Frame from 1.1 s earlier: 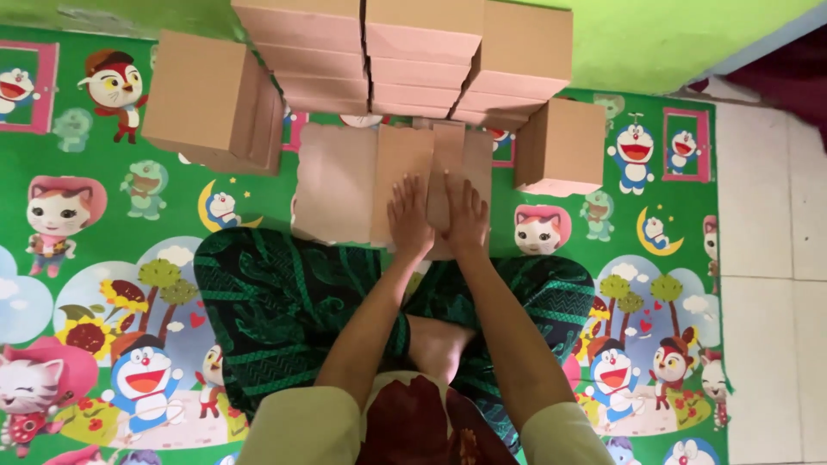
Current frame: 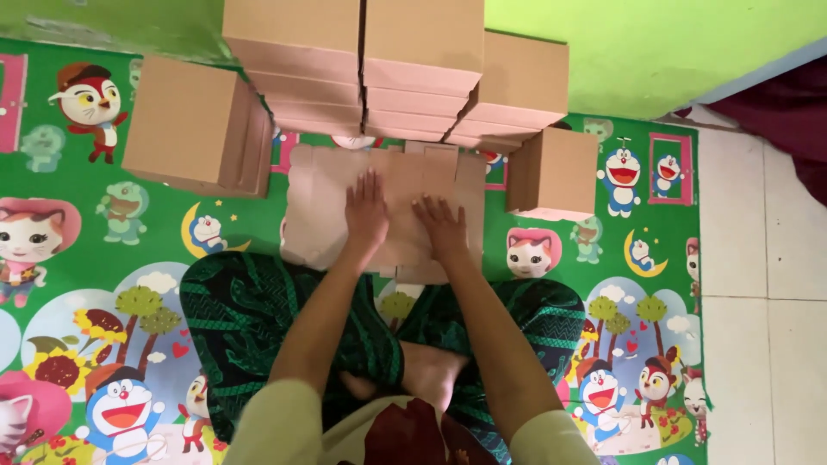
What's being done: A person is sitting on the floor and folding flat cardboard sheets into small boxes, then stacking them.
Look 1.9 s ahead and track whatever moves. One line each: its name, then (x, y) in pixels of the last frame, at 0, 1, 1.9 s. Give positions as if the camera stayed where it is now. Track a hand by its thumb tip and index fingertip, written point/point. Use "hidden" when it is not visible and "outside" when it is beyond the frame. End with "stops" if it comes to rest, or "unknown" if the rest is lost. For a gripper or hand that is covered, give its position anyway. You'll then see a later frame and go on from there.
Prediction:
flat brown cardboard box blank: (403, 214) (381, 217) (392, 216)
left hand: (386, 203)/(377, 173) (363, 274)/(337, 250) (393, 280)/(404, 260)
right hand: (441, 257)/(414, 202) (409, 266)/(410, 228) (476, 254)/(480, 248)

